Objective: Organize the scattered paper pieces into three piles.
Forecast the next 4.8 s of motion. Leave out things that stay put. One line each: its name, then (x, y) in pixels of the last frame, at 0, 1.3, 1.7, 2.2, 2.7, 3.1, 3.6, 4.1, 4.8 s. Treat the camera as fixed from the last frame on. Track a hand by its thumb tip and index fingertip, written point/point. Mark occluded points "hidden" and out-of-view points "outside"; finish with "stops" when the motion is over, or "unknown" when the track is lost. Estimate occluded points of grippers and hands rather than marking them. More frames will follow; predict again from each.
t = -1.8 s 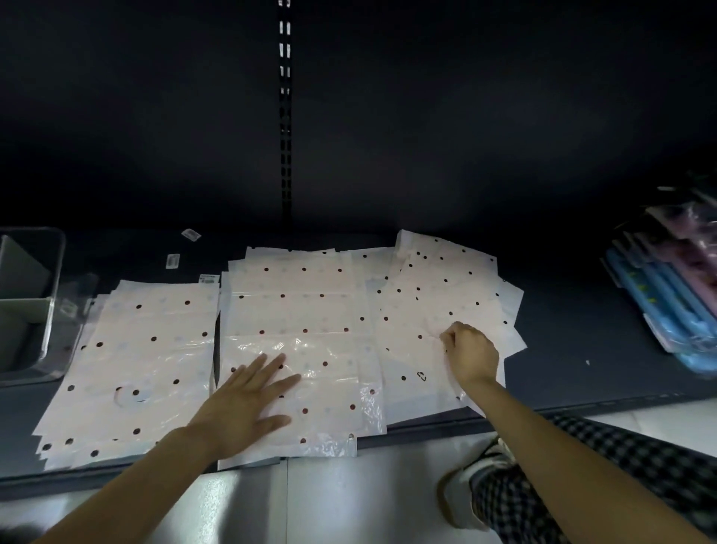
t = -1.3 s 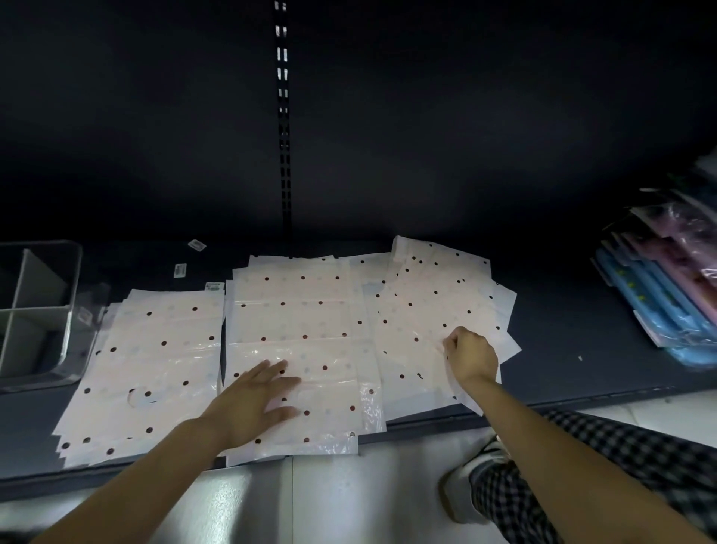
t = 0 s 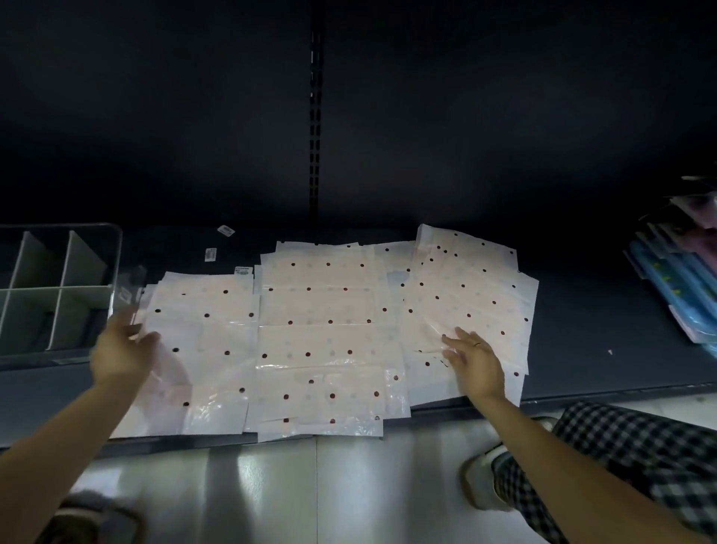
pink polka-dot bag: (473, 314) (464, 298) (350, 348) (200, 338) (192, 346) hidden hidden hidden hidden
pink polka-dot bag: hidden hidden (463, 308) (463, 308) (353, 311) (211, 336) (191, 344) stops
pink polka-dot bag: hidden hidden hidden hidden hidden (464, 305) (459, 302) (311, 370) (326, 345)
left hand: (151, 335)/(134, 315) (289, 355)/(286, 329) (337, 316)/(340, 323) (177, 331)/(155, 307) (315, 307)/(314, 310) (185, 327)/(162, 294) (218, 344)/(215, 304) (297, 352)/(282, 333) (293, 336)/(285, 304)
right hand: (447, 351)/(445, 337) (468, 324)/(463, 325) (334, 331)/(322, 342) (463, 338)/(468, 331) (353, 321)/(353, 322) (422, 326)/(440, 303) (456, 314)/(453, 314) (317, 380)/(314, 377) (445, 315)/(450, 340)

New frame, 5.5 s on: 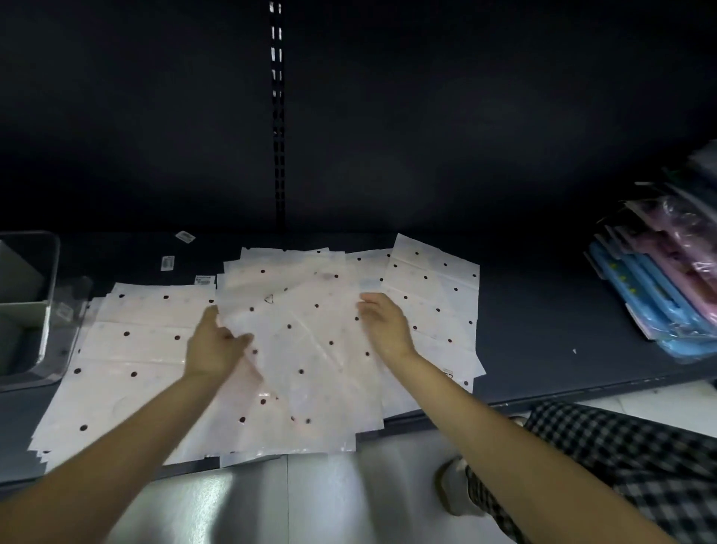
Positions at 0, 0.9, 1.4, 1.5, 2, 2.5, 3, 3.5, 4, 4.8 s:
pink polka-dot bag: (305, 342) (282, 331) hidden hidden hidden hidden hidden hidden hidden hidden
pink polka-dot bag: (434, 303) (387, 307) (273, 352) (282, 347) (285, 349) (285, 349) hidden hidden hidden hidden
pink polka-dot bag: hidden hidden (412, 314) (412, 314) (425, 300) (270, 376) (284, 357) (283, 359) hidden hidden
pink polka-dot bag: hidden hidden hidden hidden (405, 346) (405, 346) (402, 338) (445, 339) (331, 431) (256, 367)
left hand: (250, 337)/(232, 314) (305, 349)/(299, 326) (213, 350)/(184, 327) (240, 361)/(224, 340) (228, 382)/(238, 368) (265, 369)/(248, 352) (230, 378)/(214, 329) (327, 354)/(321, 301) (288, 342)/(307, 330) (199, 367)/(214, 355)
right hand: (361, 308)/(358, 298) (375, 322)/(373, 327) (384, 343)/(402, 313) (399, 352)/(410, 325) (463, 311)/(451, 320) (288, 363)/(290, 380) (423, 348)/(435, 348) (423, 270)/(428, 278) (347, 254)/(342, 211) (315, 350)/(318, 332)

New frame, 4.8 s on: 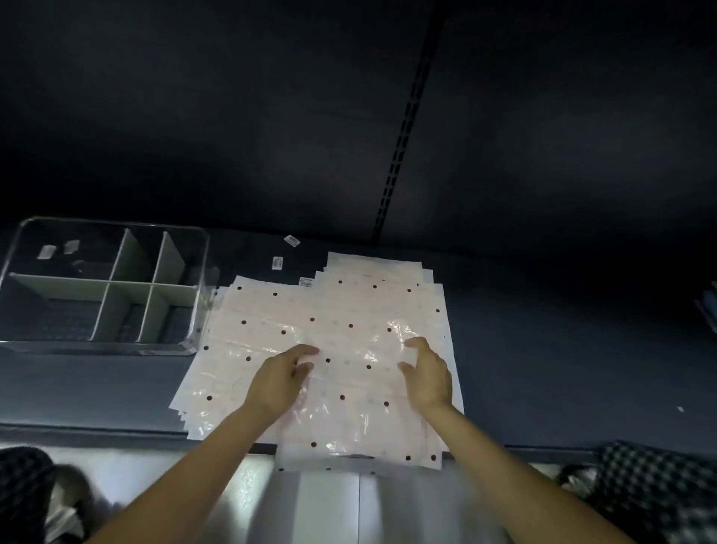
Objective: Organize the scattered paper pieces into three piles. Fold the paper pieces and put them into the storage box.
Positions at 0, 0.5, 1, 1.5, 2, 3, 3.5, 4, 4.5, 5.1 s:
pink polka-dot bag: (252, 350) (252, 350) (252, 350) (246, 380) (246, 390) (257, 364) (254, 368) (258, 366) (263, 370) (269, 359)
pink polka-dot bag: (364, 370) (380, 353) stops
left hand: (306, 360)/(318, 352) (266, 395)/(250, 351) (252, 425)/(257, 367) (233, 453)/(254, 397) (220, 430)/(230, 402) (257, 424)/(255, 370) (247, 428)/(256, 375) (247, 409)/(259, 372) (236, 397)/(247, 362) (255, 367)/(253, 332)
right hand: (404, 361)/(407, 344) (379, 344)/(391, 313) (367, 390)/(371, 351) (277, 448)/(279, 410) (288, 419)/(283, 422) (316, 362)/(318, 376) (270, 442)/(287, 386) (298, 415)/(295, 374) (306, 381)/(294, 369) (322, 355)/(331, 368)

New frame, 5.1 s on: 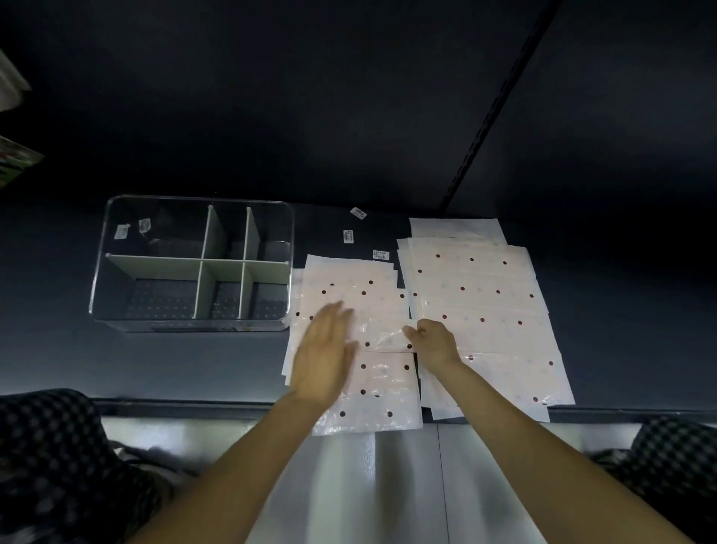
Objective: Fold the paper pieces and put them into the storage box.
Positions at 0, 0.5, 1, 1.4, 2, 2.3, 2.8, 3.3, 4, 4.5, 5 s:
pink polka-dot bag: (367, 332) (363, 331) (367, 334) (368, 349) (360, 351) (358, 351) (352, 352) (340, 346) (253, 290) (220, 288) (202, 287)
left hand: (355, 340)/(348, 307) (369, 378)/(363, 330) (364, 375)/(363, 331) (371, 370)/(367, 347) (344, 372)/(342, 372) (346, 353)/(341, 361) (352, 351)/(331, 356) (348, 360)/(333, 350) (243, 301)/(242, 294) (200, 295)/(201, 289) (206, 297)/(194, 298)
right hand: (408, 327)/(424, 340) (376, 330)/(377, 297) (399, 365)/(404, 331) (419, 372)/(408, 376) (369, 367)/(366, 368) (367, 352)/(379, 379) (367, 350)/(367, 332) (352, 352)/(341, 331) (267, 291)/(265, 293) (231, 291)/(238, 294) (202, 321)/(209, 310)

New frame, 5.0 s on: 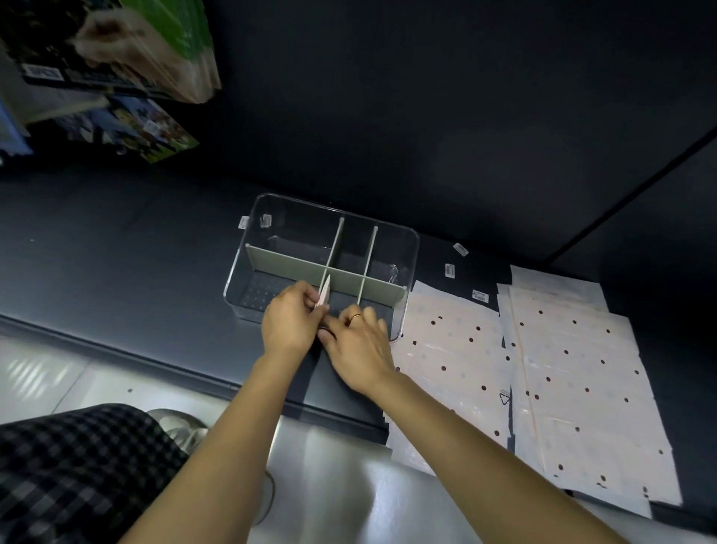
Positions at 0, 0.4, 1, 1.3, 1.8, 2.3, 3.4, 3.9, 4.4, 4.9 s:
pink polka-dot bag: (324, 294) (326, 301) (335, 306) stops
pink polka-dot bag: (450, 370) (450, 370) (469, 391) (493, 388) (477, 401) (488, 384) (471, 390) (475, 383) (476, 390) (474, 381)
left hand: (326, 304)/(317, 303) (326, 304)/(315, 293) (451, 438)/(443, 409) (448, 368)/(449, 374) (431, 384)/(434, 390) (451, 368)/(442, 341) (452, 441)/(456, 387) (453, 415)/(453, 387) (430, 386)/(430, 382) (441, 390)/(436, 348)
right hand: (323, 327)/(323, 317) (449, 430)/(448, 394) (496, 471)/(474, 447) (516, 383)/(516, 397) (499, 411)/(495, 412) (514, 378)/(512, 386) (452, 443)/(466, 391) (494, 440)/(485, 400) (500, 410)/(490, 412) (497, 382)/(523, 401)

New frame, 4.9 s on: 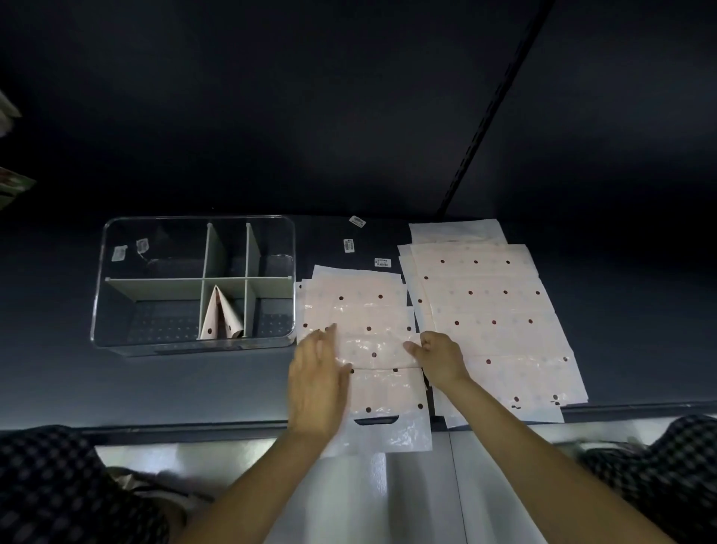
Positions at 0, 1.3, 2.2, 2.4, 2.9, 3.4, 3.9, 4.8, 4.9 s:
pink polka-dot bag: (221, 315) (221, 315) (221, 315) (221, 315) (221, 315) (221, 315) (221, 315) (204, 302) (207, 303)
pink polka-dot bag: (370, 350) (379, 349) (385, 343) (385, 365) (380, 373) (385, 360) (304, 311) (223, 307) (219, 306)
left hand: (347, 367)/(334, 328) (373, 371)/(367, 335) (365, 336)/(367, 332) (362, 341)/(372, 340) (366, 334)/(368, 343) (373, 359)/(369, 354) (328, 338)/(312, 344) (208, 319)/(209, 315) (212, 323)/(212, 316)
right hand: (408, 341)/(430, 353) (405, 360)/(398, 352) (393, 337)/(389, 331) (400, 341)/(396, 339) (408, 339)/(390, 336) (403, 331)/(397, 331) (314, 318)/(308, 341) (236, 292)/(240, 308) (231, 301)/(235, 311)

